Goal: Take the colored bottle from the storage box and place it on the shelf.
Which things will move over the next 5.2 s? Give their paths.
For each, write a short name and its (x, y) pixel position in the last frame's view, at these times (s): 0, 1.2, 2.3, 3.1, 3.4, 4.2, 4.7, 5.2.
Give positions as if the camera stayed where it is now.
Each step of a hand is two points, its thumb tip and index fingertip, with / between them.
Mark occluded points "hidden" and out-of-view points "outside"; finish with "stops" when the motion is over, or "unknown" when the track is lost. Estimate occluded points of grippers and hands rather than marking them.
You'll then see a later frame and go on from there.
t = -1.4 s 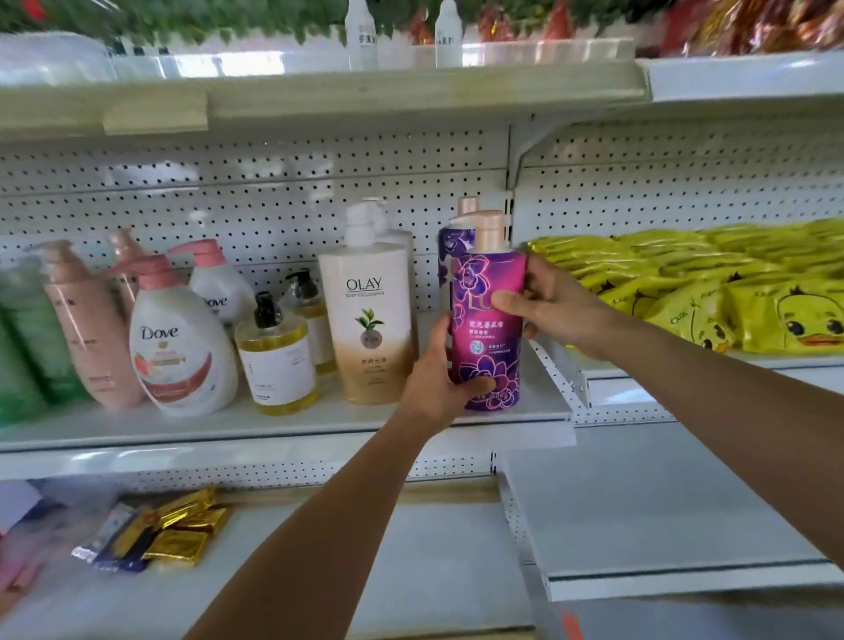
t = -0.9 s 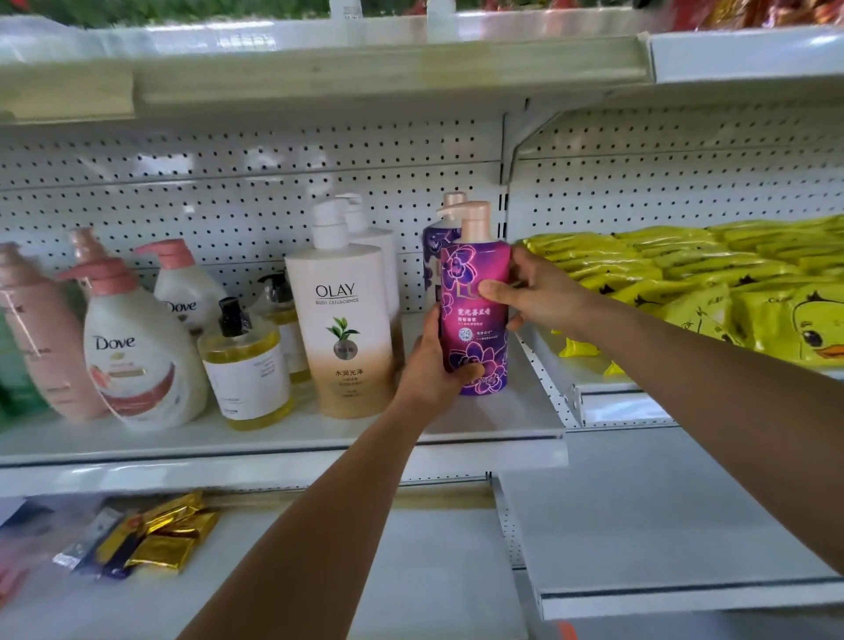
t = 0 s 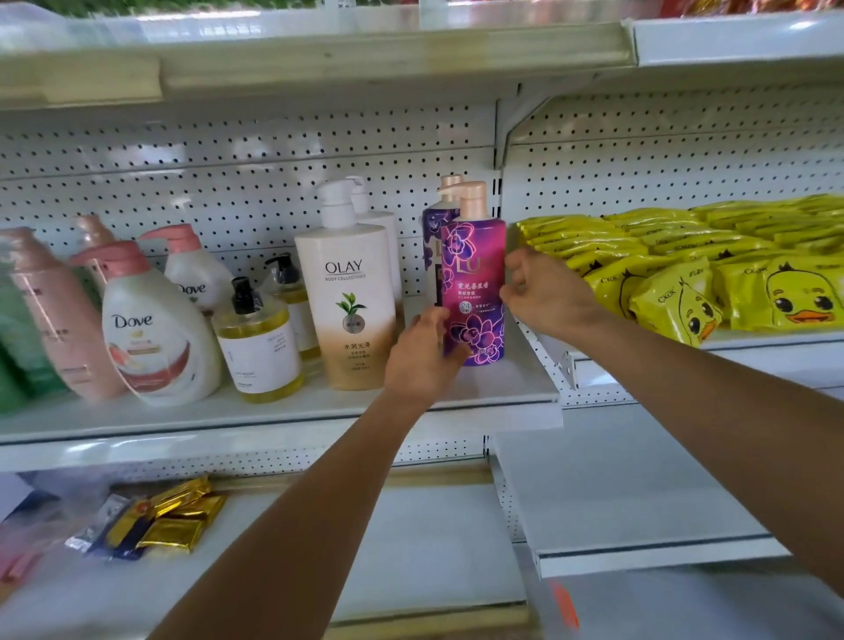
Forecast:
white SLEK bottle with gold pump: hidden outside outside outside outside (270, 529) (371, 418) (467, 318)
left hand: (468, 345)/(450, 313) outside outside outside outside (287, 632)/(286, 540) (394, 506)/(364, 415) (478, 395)/(446, 330)
right hand: (505, 287)/(504, 273) outside outside outside outside (269, 525)/(292, 462) (371, 395)/(389, 331) (467, 305)/(473, 254)

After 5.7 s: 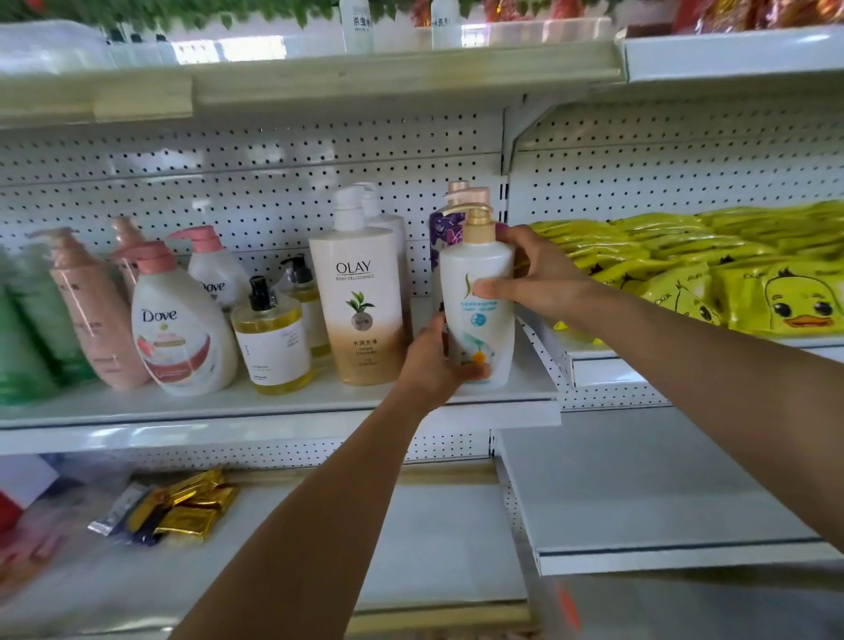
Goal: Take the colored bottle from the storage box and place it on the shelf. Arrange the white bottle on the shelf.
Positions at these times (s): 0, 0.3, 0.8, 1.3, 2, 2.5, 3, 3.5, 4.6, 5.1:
left hand: (490, 373)/(463, 327) (493, 373)/(464, 325) (491, 370)/(458, 323) (417, 339)/(405, 315) outside outside outside outside outside outside
right hand: (473, 286)/(486, 233) (473, 286)/(488, 232) (479, 286)/(499, 248) (509, 319)/(505, 290) (79, 500)/(81, 449) outside outside outside outside outside

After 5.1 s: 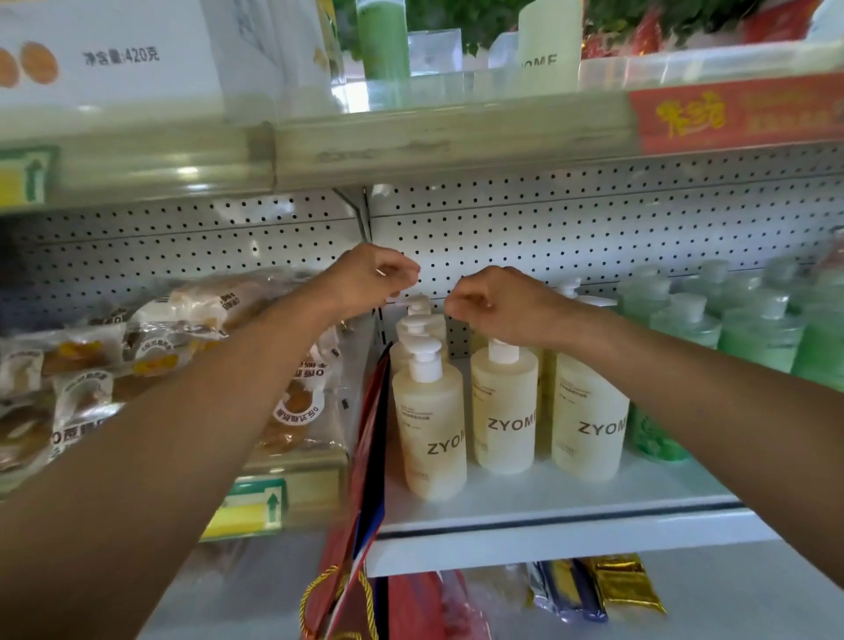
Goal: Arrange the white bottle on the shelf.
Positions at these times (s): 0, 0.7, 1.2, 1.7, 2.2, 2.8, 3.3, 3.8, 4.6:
cream ZYOME pump bottle: (431, 428) (451, 434) (454, 435) (435, 434) (432, 432) (417, 425) stops
cream ZYOME pump bottle: (504, 409) (504, 409) (504, 409) (504, 409) (504, 409) (504, 409) (504, 409) (494, 417) (483, 420)
cream ZYOME pump bottle: (401, 356) (406, 391) (406, 390) (399, 389) hidden hidden hidden hidden (416, 346)
cream ZYOME pump bottle: hidden hidden hidden hidden hidden hidden hidden (535, 401) (524, 373)
left hand: (417, 277)/(424, 272) (423, 327)/(420, 315) (425, 365)/(421, 315) (407, 355)/(412, 306) (417, 385)/(425, 326) (413, 380)/(423, 335) (425, 405)/(426, 336) (426, 403)/(424, 332) (438, 306)/(437, 291)
right hand: (440, 302)/(450, 320) (423, 380)/(458, 357) (438, 422)/(447, 364) (413, 416)/(438, 362) (425, 426)/(430, 347) (416, 413)/(427, 349) (482, 382)/(470, 337) (474, 355)/(462, 332) (518, 313)/(493, 292)

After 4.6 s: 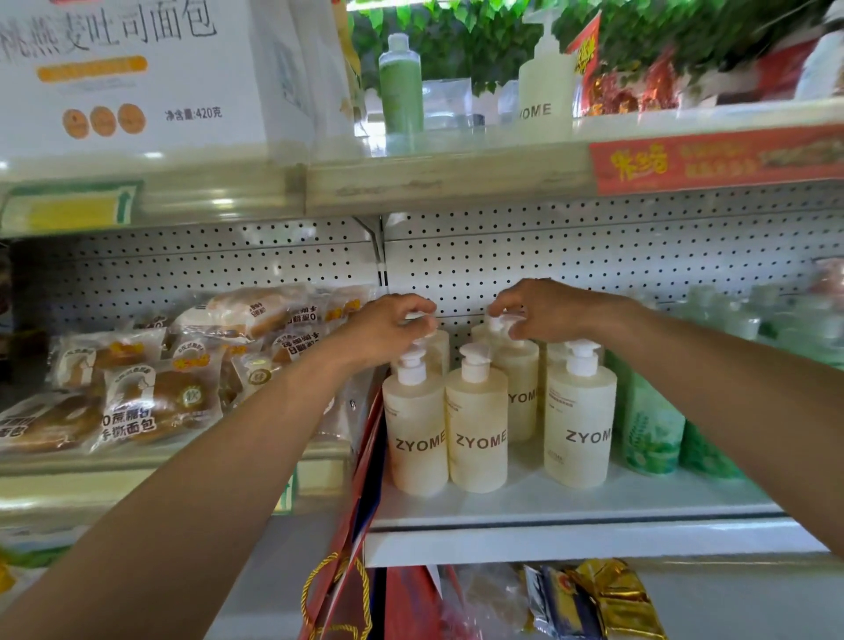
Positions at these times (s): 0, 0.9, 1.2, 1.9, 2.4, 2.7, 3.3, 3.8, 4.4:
cream ZYOME pump bottle: (517, 385) (465, 360) (455, 361) stops
cream ZYOME pump bottle: hidden (500, 354) (500, 354) (497, 354) (466, 346) stops
left hand: (438, 321)/(438, 308) (421, 329)/(434, 320) (423, 325)/(435, 320) (432, 312)/(434, 306) (431, 312)/(432, 308) (436, 278)/(430, 286) (431, 363)/(407, 332) (421, 377)/(409, 336) (410, 372)/(407, 317)
right hand: (512, 330)/(491, 311) (461, 338)/(459, 326) (460, 300)/(460, 312) (483, 316)/(481, 302) (469, 321)/(458, 313) (455, 294)/(459, 281) (454, 377)/(482, 323) (455, 397)/(475, 347) (466, 403)/(497, 341)

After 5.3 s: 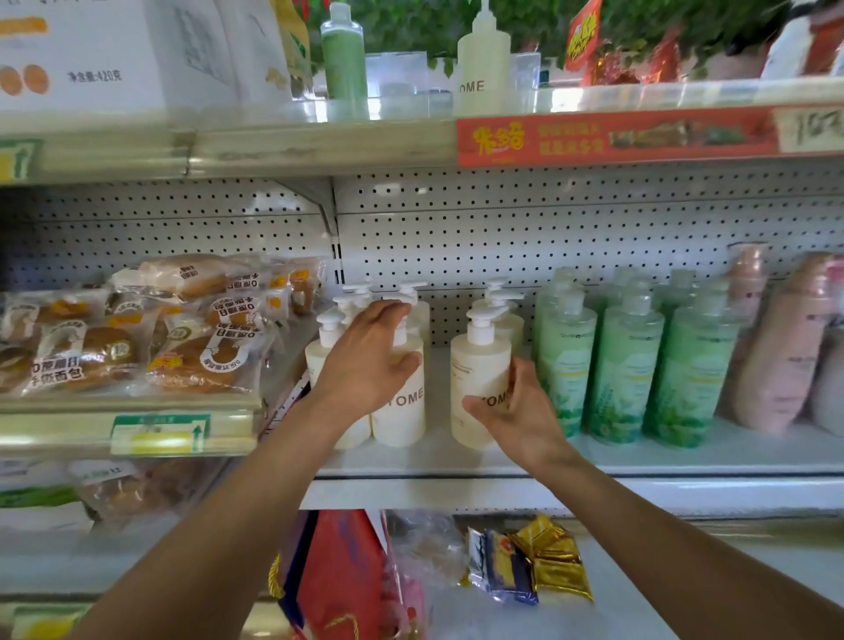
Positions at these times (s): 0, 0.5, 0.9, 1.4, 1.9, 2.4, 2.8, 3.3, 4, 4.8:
cream ZYOME pump bottle: (480, 388) (470, 391) (468, 393) (451, 399) stops
cream ZYOME pump bottle: (508, 333) (508, 333) (508, 333) (508, 333) (497, 360) (446, 333) (432, 331) stops
cream ZYOME pump bottle: (485, 309) (485, 309) (485, 309) (485, 309) (485, 309) (485, 309) (485, 309) (489, 333) (435, 310) (434, 309)
left hand: (417, 348)/(407, 297) (419, 346)/(408, 300) (431, 319)/(425, 305) (433, 299)/(434, 303) (412, 306)/(417, 314) (413, 306)/(420, 319) (414, 285)/(420, 282) (413, 293)/(417, 290) (408, 292)/(417, 289) (414, 371)/(406, 313)
right hand: (463, 399)/(498, 357) (458, 403)/(486, 360) (455, 406)/(482, 361) (467, 338)/(473, 319) (502, 293)/(490, 284) (446, 304)/(438, 303) (448, 258)/(443, 271) (499, 285)/(492, 274) (441, 294)/(441, 282) (448, 348)/(457, 322)

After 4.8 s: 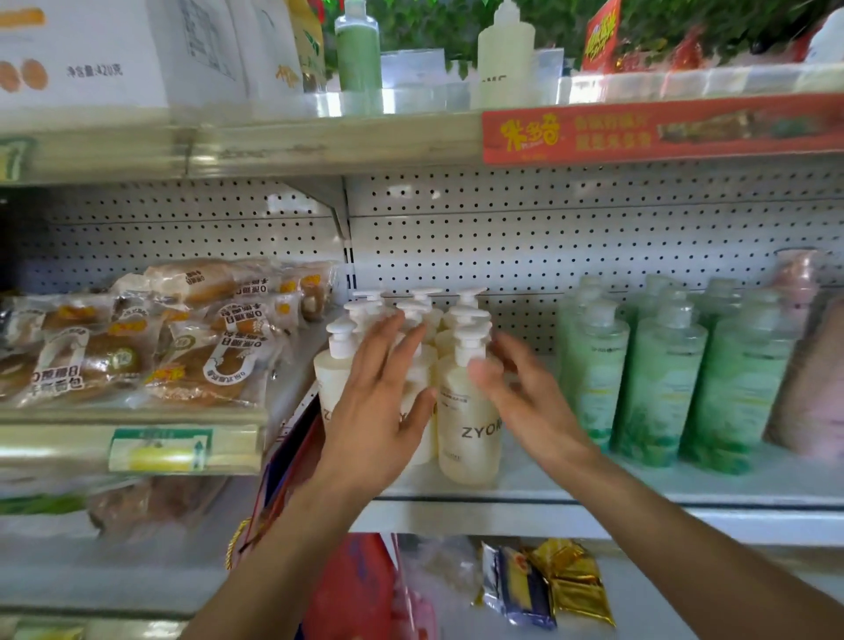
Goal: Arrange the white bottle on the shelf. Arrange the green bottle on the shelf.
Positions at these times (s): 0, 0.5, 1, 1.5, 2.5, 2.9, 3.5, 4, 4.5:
cream ZYOME pump bottle: (338, 388) (348, 400) (349, 389) (350, 390) (350, 393) (350, 393) (351, 396) (351, 392) (353, 399)
cream ZYOME pump bottle: (470, 417) (470, 408) (469, 404) (475, 408) (472, 400) stops
left hand: (431, 386)/(422, 323) (417, 427)/(316, 368) (431, 429)/(312, 360) (434, 430)/(314, 362) (435, 435)/(317, 366) (436, 441)/(319, 368) (429, 434)/(320, 370) (428, 435)/(328, 371) (478, 462)/(454, 401)
right hand: (468, 362)/(477, 333) (442, 437)/(485, 388) (486, 380)/(501, 354) (491, 329)/(449, 353) (437, 423)/(484, 358) (438, 443)/(480, 363) (438, 439)/(477, 369) (437, 438)/(476, 372) (526, 435)/(560, 388)

